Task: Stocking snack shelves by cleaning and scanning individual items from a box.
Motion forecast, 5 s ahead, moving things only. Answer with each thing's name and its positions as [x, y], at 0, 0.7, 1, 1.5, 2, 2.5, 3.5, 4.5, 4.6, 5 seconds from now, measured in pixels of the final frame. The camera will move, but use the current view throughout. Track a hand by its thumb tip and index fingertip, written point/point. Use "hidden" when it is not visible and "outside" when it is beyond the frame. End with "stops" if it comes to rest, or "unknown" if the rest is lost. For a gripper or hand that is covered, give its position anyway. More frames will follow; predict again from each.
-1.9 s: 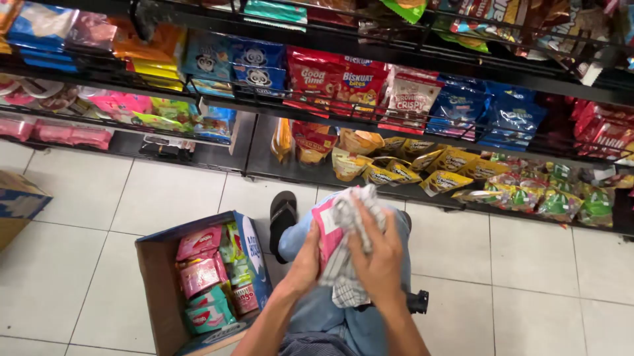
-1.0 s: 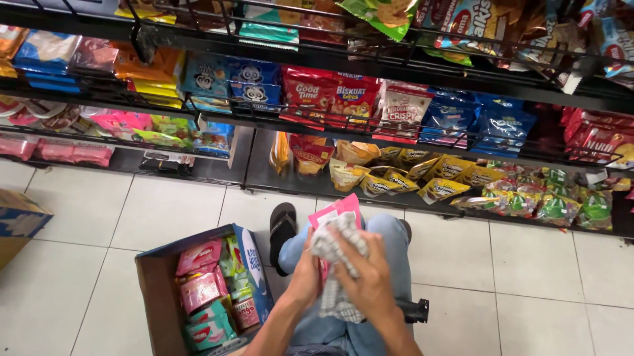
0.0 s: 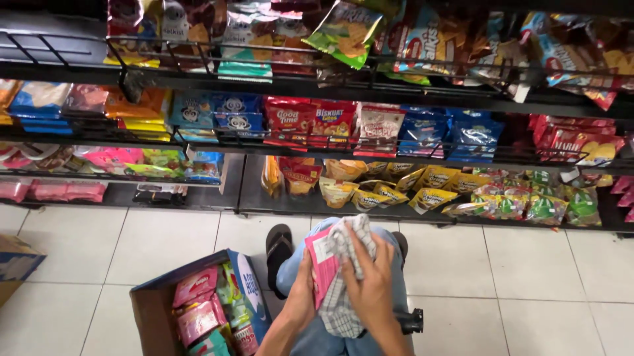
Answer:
pink Nabati wafer pack: [322, 263] [321, 251] [324, 241] [323, 238] [319, 240] [317, 254] [301, 239] [318, 268] [309, 246] [287, 251]
left hand: [305, 253]/[332, 241] [301, 251]/[332, 241] [308, 255]/[333, 246] [308, 257]/[330, 245] [303, 253]/[334, 245] [300, 253]/[332, 240] [290, 234]/[296, 221] [297, 255]/[325, 246] [284, 248]/[317, 239] [269, 244]/[299, 227]
right hand: [342, 258]/[349, 228] [333, 270]/[340, 238] [325, 276]/[333, 243] [325, 278]/[333, 247] [326, 281]/[333, 248] [332, 271]/[341, 241] [345, 261]/[349, 240] [327, 251]/[330, 222] [313, 273]/[311, 240] [352, 252]/[348, 224]

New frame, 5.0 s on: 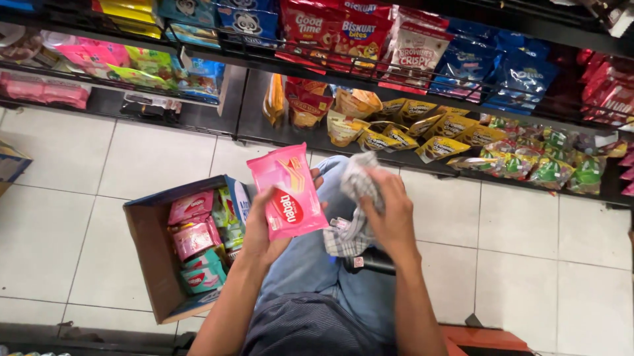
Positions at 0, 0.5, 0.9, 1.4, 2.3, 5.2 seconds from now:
pink Nabati wafer pack: [287, 192] [297, 189] [299, 188] [298, 184] [321, 188] outside
black handheld barcode scanner: [371, 262] [371, 262] [365, 279] [361, 249] [361, 250] hidden
left hand: [269, 182]/[302, 167] [265, 172]/[311, 166] [272, 174]/[304, 160] [277, 174]/[273, 171] [302, 204]/[313, 181] unknown
right hand: [357, 200]/[357, 170] [376, 224]/[386, 205] [374, 298]/[371, 259] [352, 281]/[351, 270] [369, 269]/[374, 237] outside

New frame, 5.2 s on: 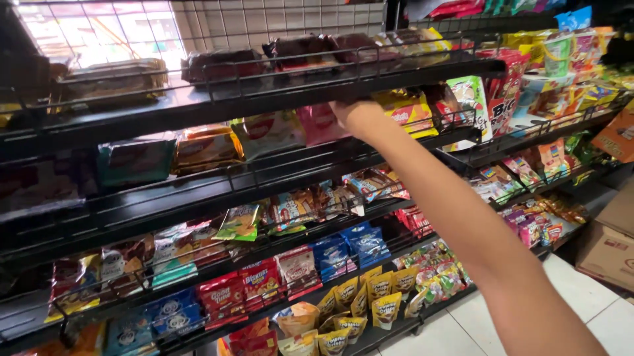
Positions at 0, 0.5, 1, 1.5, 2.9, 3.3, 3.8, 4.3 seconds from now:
right hand: [337, 114]/[328, 91] [344, 124]/[338, 109] [320, 342]/[304, 310] outside outside outside/[326, 337] outside outside

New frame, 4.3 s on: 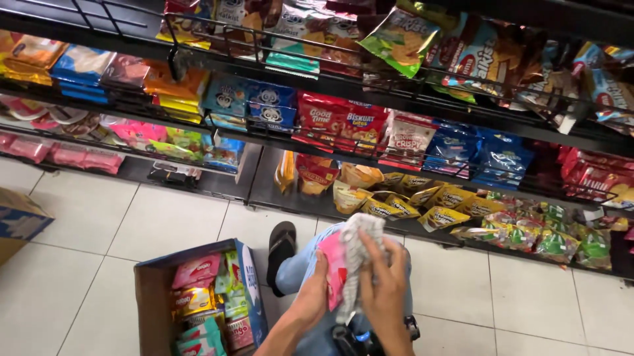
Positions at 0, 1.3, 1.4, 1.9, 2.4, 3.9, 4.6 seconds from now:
pink Nabati wafer pack: [335, 265] [329, 253] [329, 243] [339, 259] [357, 272] [299, 236] [317, 241]
white checkered cloth: [357, 252] [357, 253] [351, 248] [374, 257] [382, 274] [369, 263] [370, 276]
left hand: [319, 250]/[351, 243] [309, 239]/[348, 236] [319, 244]/[350, 238] [333, 256]/[337, 241] [346, 262]/[342, 236] [284, 230]/[304, 219] [297, 225]/[319, 226]
right hand: [362, 268]/[359, 238] [360, 271]/[355, 244] [346, 274]/[349, 240] [373, 269]/[375, 245] [381, 284]/[379, 257] [383, 284]/[368, 259] outside/[357, 324]

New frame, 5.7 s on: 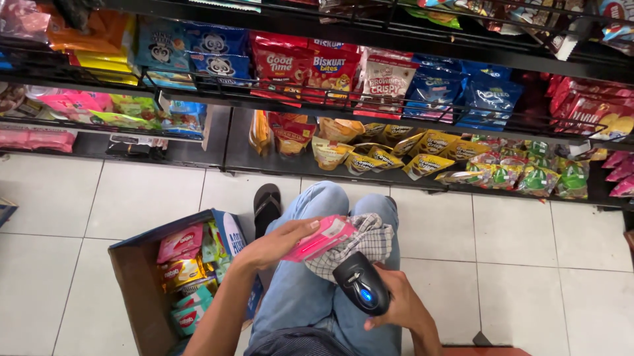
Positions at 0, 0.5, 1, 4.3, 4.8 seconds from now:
pink Nabati wafer pack: [319, 238] [313, 237] [339, 219] outside hidden
white checkered cloth: [359, 243] [359, 243] [359, 243] [359, 243] [341, 263]
black handheld barcode scanner: [363, 284] [364, 284] [336, 304] stops
shiny yellow wafer pack: [182, 271] [182, 271] [182, 271] hidden [184, 288]
left hand: [314, 224]/[323, 225] [310, 226]/[325, 217] [339, 249]/[333, 196] [290, 238]/[292, 230] [196, 283]/[193, 282]
right hand: [363, 330]/[359, 271] [362, 329]/[361, 271] [354, 310]/[353, 271] [517, 148]/[534, 120] [319, 291]/[300, 249]

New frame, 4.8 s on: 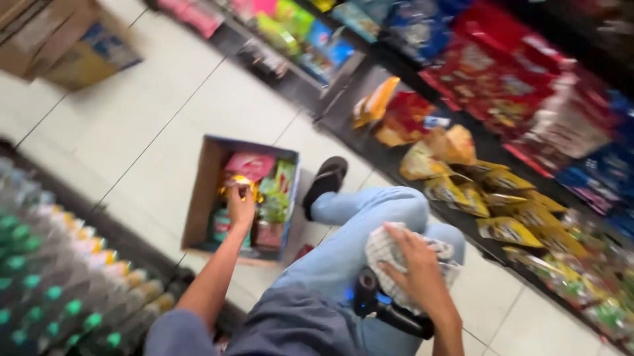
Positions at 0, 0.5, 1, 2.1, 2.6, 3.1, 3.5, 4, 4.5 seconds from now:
pink Nabati wafer pack: [251, 165] [251, 165] [249, 160] [482, 208] [472, 232] [472, 205] [467, 199] [472, 217] [473, 221]
white checkered cloth: [401, 259] [396, 256] [395, 253] [415, 237] [450, 247] [431, 241] [428, 245] [448, 246] [424, 247]
shiny yellow wafer pack: [241, 187] [236, 184] [240, 171] stops
left hand: [250, 190]/[247, 187] [247, 196]/[237, 193] [258, 166]/[250, 172] [413, 242]/[440, 200] [421, 255]/[438, 206] [398, 177]/[434, 193] [407, 187]/[434, 205] [413, 205]/[426, 200] [423, 227]/[432, 194]
right hand: [375, 271]/[382, 224] [373, 258]/[385, 218] [379, 257]/[385, 220] [436, 242]/[457, 220] [463, 239]/[486, 221] [425, 247]/[435, 225] [426, 260]/[431, 238] [468, 255]/[482, 229] [436, 257]/[449, 227]

